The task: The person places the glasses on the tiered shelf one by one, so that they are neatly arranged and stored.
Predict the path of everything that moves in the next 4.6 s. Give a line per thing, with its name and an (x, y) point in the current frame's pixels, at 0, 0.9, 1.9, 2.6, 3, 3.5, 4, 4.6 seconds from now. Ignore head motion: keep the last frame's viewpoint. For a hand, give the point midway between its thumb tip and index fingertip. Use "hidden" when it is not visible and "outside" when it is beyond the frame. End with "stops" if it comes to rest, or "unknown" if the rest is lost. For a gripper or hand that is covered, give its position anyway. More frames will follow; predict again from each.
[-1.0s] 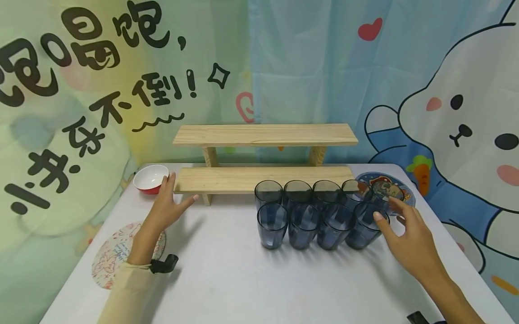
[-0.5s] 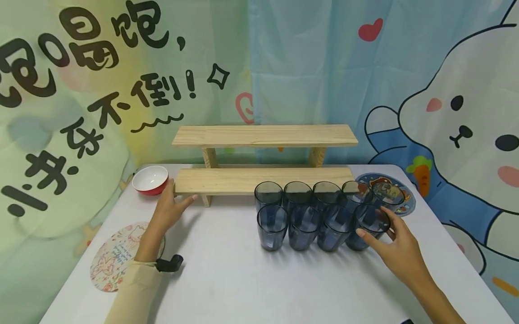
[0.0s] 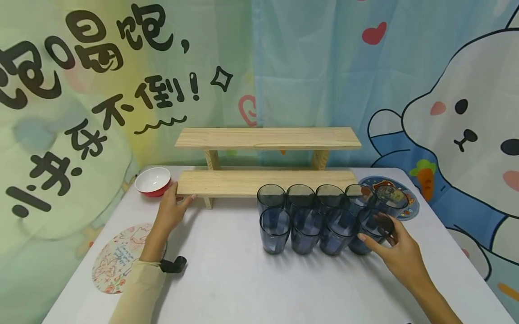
blue translucent glass: (371, 232) (370, 233) (377, 229) (376, 186) (364, 147) (351, 121) (344, 117) (344, 117)
right hand: (373, 220) (373, 220) (377, 214) (379, 176) (364, 140) (351, 117) (345, 111) (345, 111)

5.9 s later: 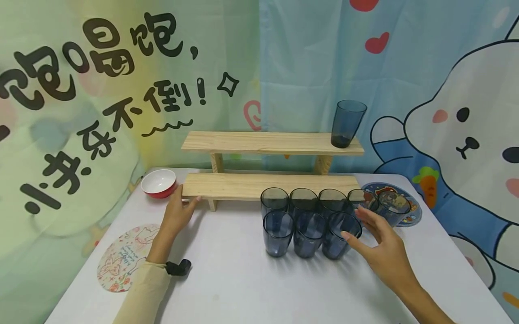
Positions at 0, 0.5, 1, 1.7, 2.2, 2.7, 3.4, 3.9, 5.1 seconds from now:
blue translucent glass: (341, 236) (341, 237) (341, 237) (341, 237) (346, 232) (355, 198) (324, 132) (312, 126) (316, 125)
right hand: (354, 216) (346, 223) (344, 224) (344, 225) (347, 218) (358, 185) (326, 127) (315, 120) (325, 115)

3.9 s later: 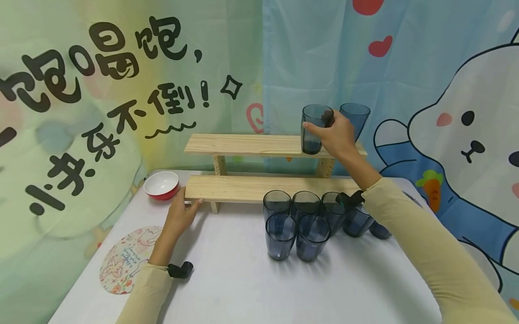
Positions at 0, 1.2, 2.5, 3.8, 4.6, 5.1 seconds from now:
blue translucent glass: (312, 238) (312, 238) (312, 238) (312, 239) (317, 237) (321, 200)
right hand: (318, 123) (328, 118) (329, 211) (316, 227) (321, 221) (325, 187)

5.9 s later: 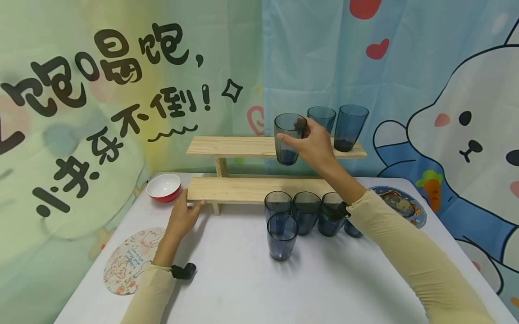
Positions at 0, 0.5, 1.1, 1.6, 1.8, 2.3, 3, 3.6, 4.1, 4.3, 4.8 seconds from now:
blue translucent glass: (289, 139) (285, 127) stops
blue translucent glass: (282, 237) (282, 237) (282, 237) (282, 237) (282, 237) (282, 237) (282, 237) (282, 237) (281, 239) (280, 243) (265, 238)
right hand: (292, 133) (287, 122) (290, 115) (291, 117) (291, 120) (295, 144) (291, 216) (286, 228) (285, 231) (283, 234) (267, 227)

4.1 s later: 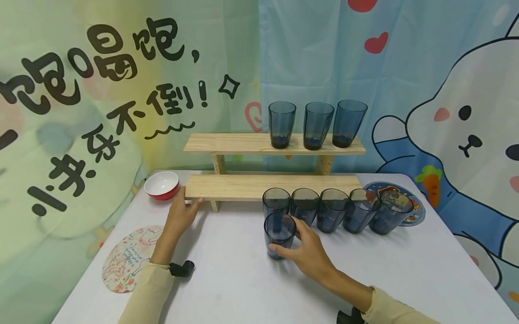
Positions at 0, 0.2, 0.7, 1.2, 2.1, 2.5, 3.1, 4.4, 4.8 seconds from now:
blue translucent glass: (279, 236) (278, 239) (263, 235) (245, 174) (248, 126) stops
right hand: (283, 228) (282, 231) (265, 224) (247, 167) (252, 116) (250, 111) (252, 112) (366, 161) (405, 185)

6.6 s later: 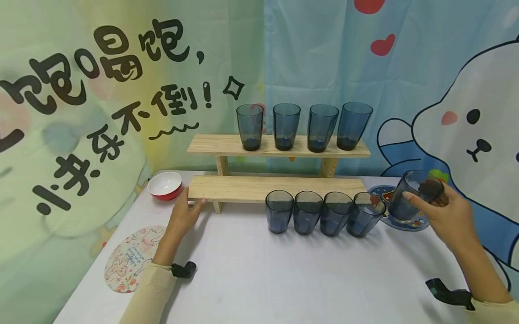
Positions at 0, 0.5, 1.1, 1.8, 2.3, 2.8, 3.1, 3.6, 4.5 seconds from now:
blue translucent glass: (414, 195) (374, 169) (280, 160) (227, 144) (216, 129) stops
right hand: (416, 189) (377, 162) (284, 151) (232, 142) (220, 120) (222, 114) (221, 115) (222, 118) (280, 136)

